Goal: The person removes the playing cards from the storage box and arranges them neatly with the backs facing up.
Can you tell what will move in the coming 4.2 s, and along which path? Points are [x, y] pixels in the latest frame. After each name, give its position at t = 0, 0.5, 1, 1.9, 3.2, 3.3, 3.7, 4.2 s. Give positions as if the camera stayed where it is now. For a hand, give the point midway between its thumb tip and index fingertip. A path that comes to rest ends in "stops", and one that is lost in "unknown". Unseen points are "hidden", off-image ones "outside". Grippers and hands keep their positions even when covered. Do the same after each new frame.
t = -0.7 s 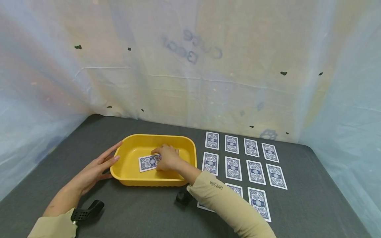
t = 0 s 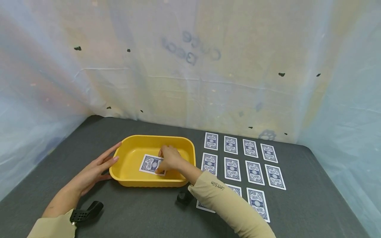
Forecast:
blue-backed playing card: [153, 165] [155, 165] [160, 161] [170, 160] [215, 169] [219, 170] [230, 174] [247, 181]
right hand: [155, 166] [157, 162] [159, 156] [170, 155] [216, 164] [219, 165] [230, 169] [247, 176]

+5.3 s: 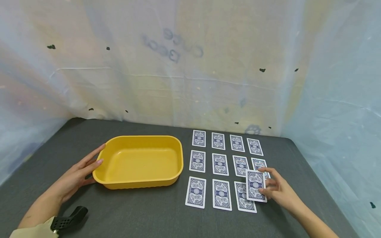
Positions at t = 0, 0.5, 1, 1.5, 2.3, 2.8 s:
blue-backed playing card: [256, 186] [262, 192] [266, 197] stops
right hand: [256, 180] [261, 186] [264, 191] [265, 194] [266, 190] [261, 175]

